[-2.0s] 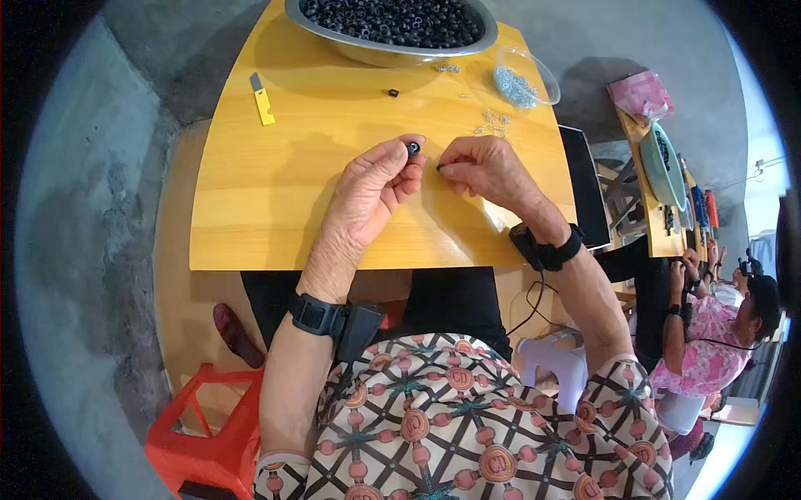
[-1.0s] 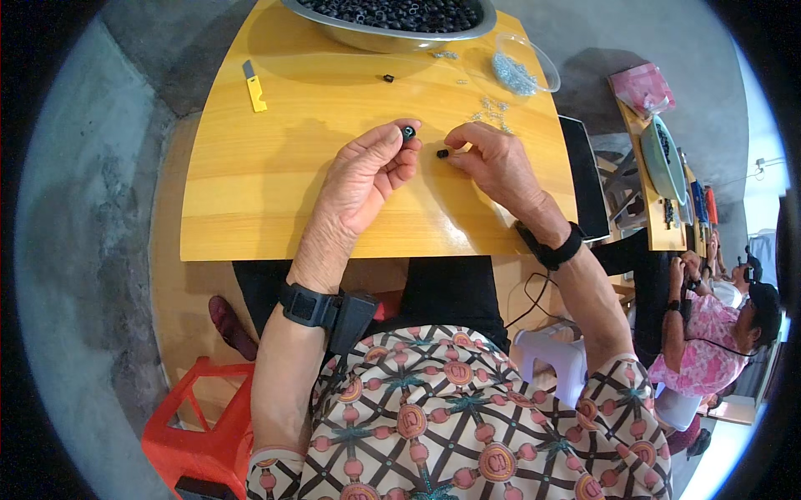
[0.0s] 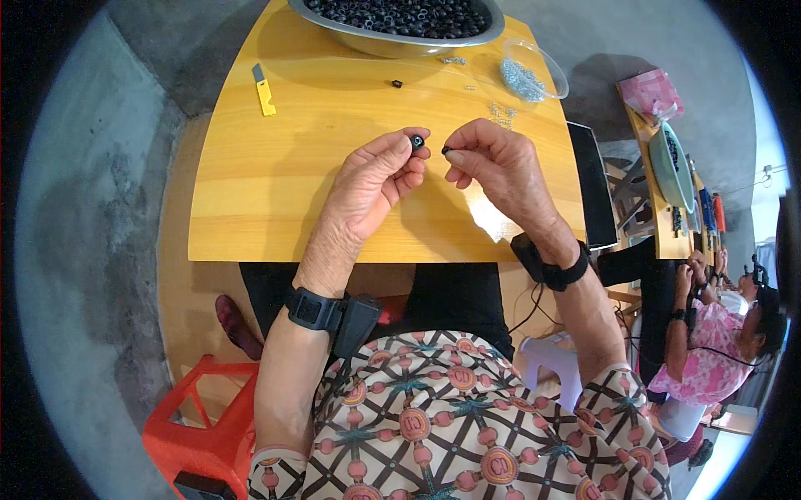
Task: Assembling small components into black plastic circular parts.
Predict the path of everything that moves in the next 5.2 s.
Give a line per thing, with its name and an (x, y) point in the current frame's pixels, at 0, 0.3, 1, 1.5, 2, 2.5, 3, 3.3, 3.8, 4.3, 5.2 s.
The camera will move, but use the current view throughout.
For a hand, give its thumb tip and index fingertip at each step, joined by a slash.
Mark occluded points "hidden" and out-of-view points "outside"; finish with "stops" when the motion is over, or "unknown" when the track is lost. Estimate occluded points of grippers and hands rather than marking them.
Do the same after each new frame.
round black plastic housing: (416, 142) (418, 145) (425, 149) (426, 150) (429, 155) (435, 160) (439, 202) (447, 238) (440, 286) (427, 309) (427, 330)
small black plastic plunger: (446, 150) (442, 147) (434, 148) (435, 154) (438, 158) (442, 165) (445, 208) hidden hidden hidden hidden
left hand: (400, 141)/(421, 135) (404, 142)/(421, 135) (411, 148)/(426, 139) (414, 150)/(428, 138) (420, 154)/(431, 142) (424, 158)/(434, 147) (428, 194)/(437, 180) (440, 230)/(446, 208) (437, 281)/(439, 244) (416, 300)/(420, 295) (421, 323)/(419, 339)
right hand: (452, 154)/(452, 154) (449, 149)/(450, 148) (441, 151)/(442, 147) (442, 158)/(447, 152) (443, 163)/(451, 158) (444, 172)/(449, 155) (444, 218)/(445, 193) (447, 254)/(453, 229) (437, 308)/(437, 270) (424, 329)/(427, 292) (425, 343)/(428, 314)

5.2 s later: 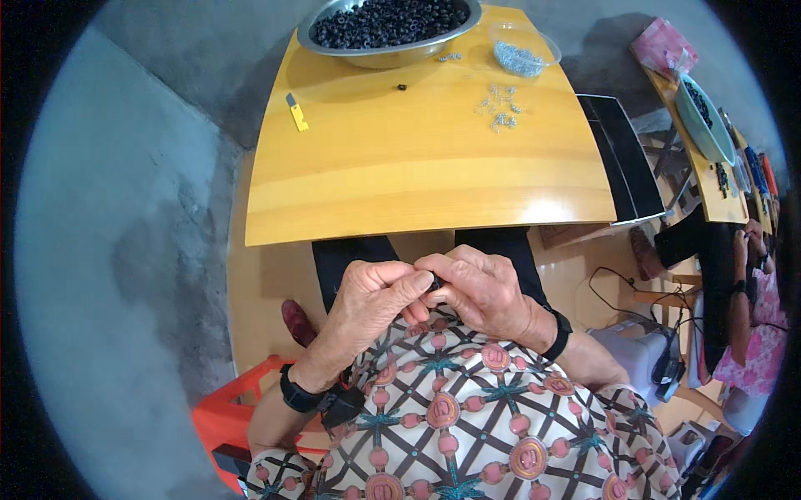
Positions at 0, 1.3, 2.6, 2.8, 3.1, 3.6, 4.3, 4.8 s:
round black plastic housing: (433, 281) (431, 174) (431, 177) (435, 181) (435, 178) (435, 178) (429, 162) (415, 157)
small black plastic plunger: hidden hidden hidden hidden hidden hidden (437, 169) (450, 157)
left hand: (426, 274)/(431, 295) (427, 182)/(425, 182) (428, 165)/(428, 191) (431, 171)/(428, 195) (430, 171)/(428, 192) (428, 173)/(429, 188) (424, 160)/(429, 175) (409, 156)/(419, 164)
right hand: (431, 294)/(428, 262) (432, 186)/(438, 166) (435, 191)/(439, 168) (436, 193)/(440, 171) (436, 189)/(438, 167) (437, 189)/(435, 166) (444, 179)/(437, 155) (456, 163)/(452, 151)

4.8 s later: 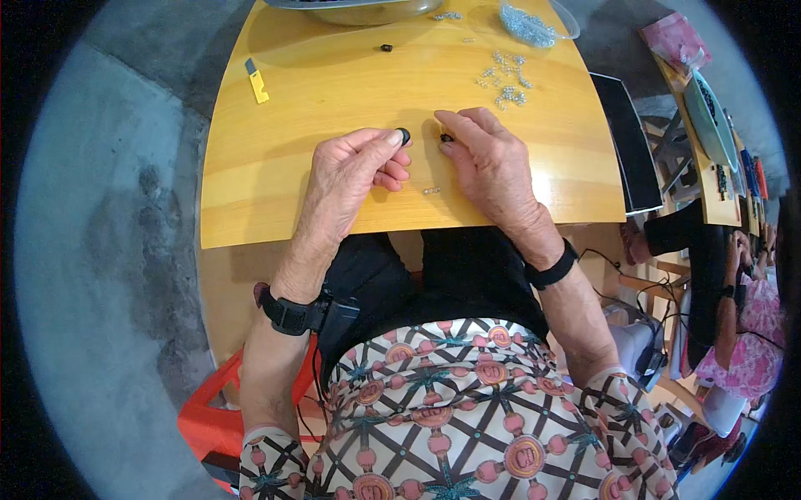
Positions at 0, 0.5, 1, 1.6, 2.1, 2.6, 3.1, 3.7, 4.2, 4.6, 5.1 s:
round black plastic housing: (402, 136) (401, 139) (410, 147) (409, 159) (400, 140) (415, 99) (444, 95) (444, 91) (439, 93) (434, 89) (424, 83)
small black plastic plunger: (446, 137) (445, 139) hidden hidden hidden (449, 139) (461, 102) (450, 106) (445, 105) (442, 95) (434, 89)
small metal spring: (432, 191) (427, 171) (422, 150) (412, 147) (402, 144) (416, 102) (446, 97) hidden hidden hidden hidden
left hand: (396, 136)/(407, 144) (392, 141)/(406, 147) (404, 149)/(412, 156) (400, 157)/(408, 175) (381, 136)/(397, 138) (396, 96)/(415, 99) (429, 87)/(442, 93) (427, 87)/(441, 93) (428, 90)/(437, 94) (421, 83)/(433, 87) (410, 80)/(428, 91)
right hand: (452, 145)/(449, 130) (443, 187)/(447, 183) (426, 161)/(432, 148) (414, 170)/(418, 149) (409, 151)/(414, 127) (456, 144)/(463, 136) (468, 106)/(470, 108) (453, 110)/(461, 110) (445, 109)/(454, 109) (438, 98)/(446, 99) (426, 95)/(434, 76)

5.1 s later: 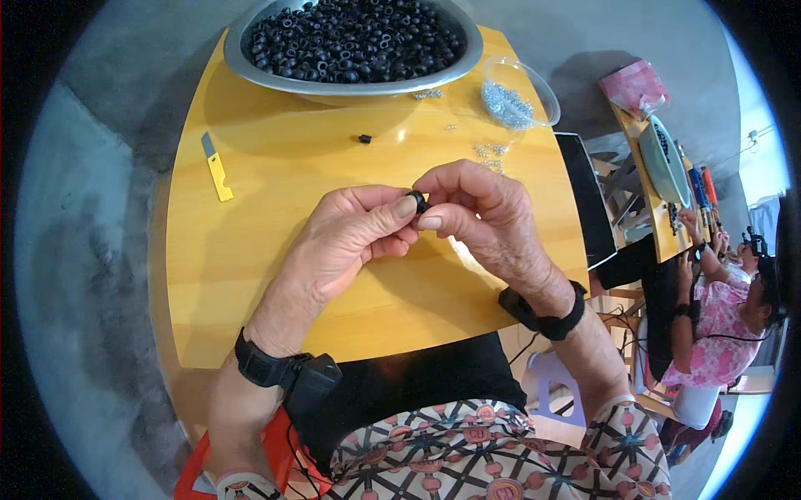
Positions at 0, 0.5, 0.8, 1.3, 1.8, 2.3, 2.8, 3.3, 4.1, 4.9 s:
round black plastic housing: (417, 203) (422, 212) (413, 204) (412, 202) (415, 202) (419, 205) (423, 217) (422, 225) (425, 225) (414, 219)
small black plastic plunger: (425, 207) (434, 213) (440, 202) (435, 211) (438, 207) (435, 211) (434, 222) (429, 235) hidden hidden
left hand: (404, 202)/(419, 209) (410, 209)/(419, 216) (400, 201)/(414, 208) (398, 202)/(414, 206) (400, 203)/(416, 202) (406, 204)/(420, 202) (417, 214)/(424, 216) (421, 224)/(420, 231) (417, 222)/(419, 233) (425, 229)/(425, 237)
right hand: (420, 219)/(426, 192) (422, 236)/(411, 196) (433, 220)/(414, 183) (432, 226)/(436, 191) (441, 217)/(441, 199) (438, 220)/(440, 206) (434, 232)/(426, 198) (429, 245)/(419, 213) (425, 242)/(424, 213) (424, 243)/(426, 212)

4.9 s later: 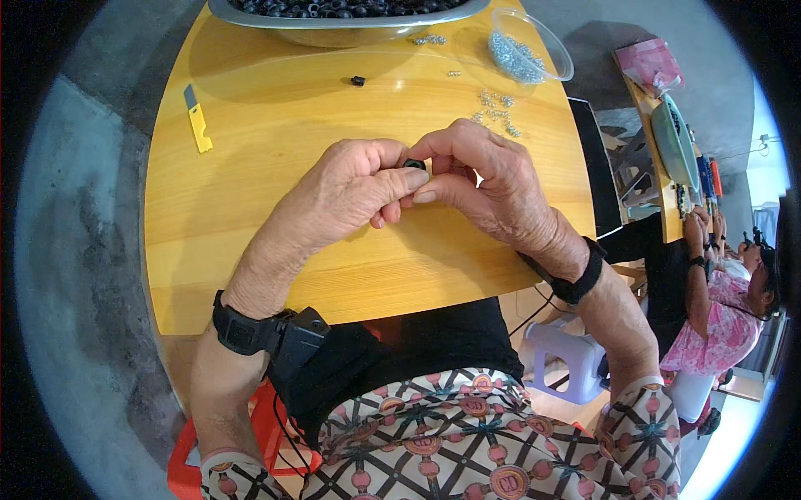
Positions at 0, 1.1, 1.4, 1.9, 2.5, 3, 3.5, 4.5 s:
round black plastic housing: (414, 166) hidden hidden hidden (418, 189) (425, 193) (416, 195) hidden
left hand: (426, 177)/(426, 187) (413, 201)/(409, 187) (409, 205)/(410, 189) (407, 199)/(410, 185) (418, 203)/(414, 186) (417, 199)/(413, 187) (415, 199)/(408, 193) (421, 206)/(410, 201)
right hand: (424, 193)/(428, 158) (429, 196)/(441, 185) (431, 195)/(446, 186) (429, 192)/(439, 183) (431, 195)/(443, 189) (436, 176)/(446, 181) (426, 190)/(439, 194) (431, 202)/(445, 200)

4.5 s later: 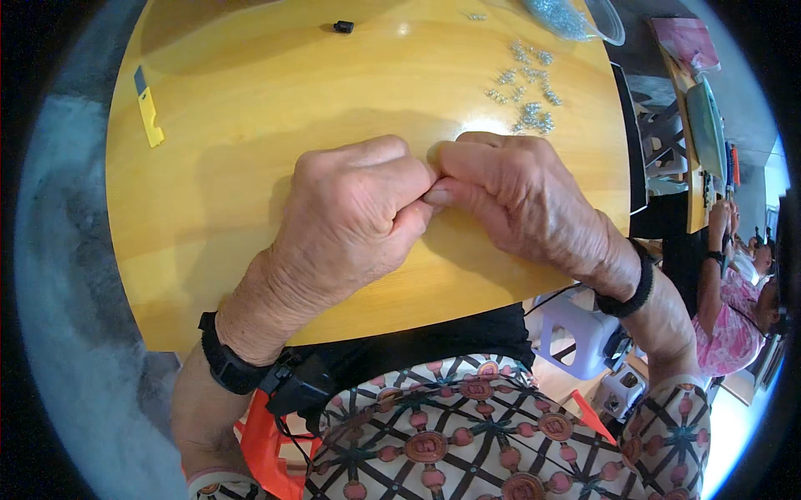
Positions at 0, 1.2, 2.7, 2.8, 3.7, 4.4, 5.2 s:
round black plastic housing: hidden (424, 163) (463, 299) (461, 300) (432, 348) (421, 382) (433, 453)
small black plastic plunger: hidden hidden (484, 301) (482, 303) (451, 350) (432, 389) (440, 464)
left hand: (432, 193)/(417, 189) (425, 181)/(422, 156) (424, 305)/(457, 282) (419, 306)/(454, 284) (403, 357)/(433, 339) (400, 394)/(423, 379) (424, 448)/(422, 442)
right hand: (446, 190)/(464, 185) (437, 184)/(455, 172) (496, 314)/(498, 291) (498, 316)/(497, 293) (455, 360)/(451, 328) (428, 400)/(418, 364) (441, 471)/(429, 449)

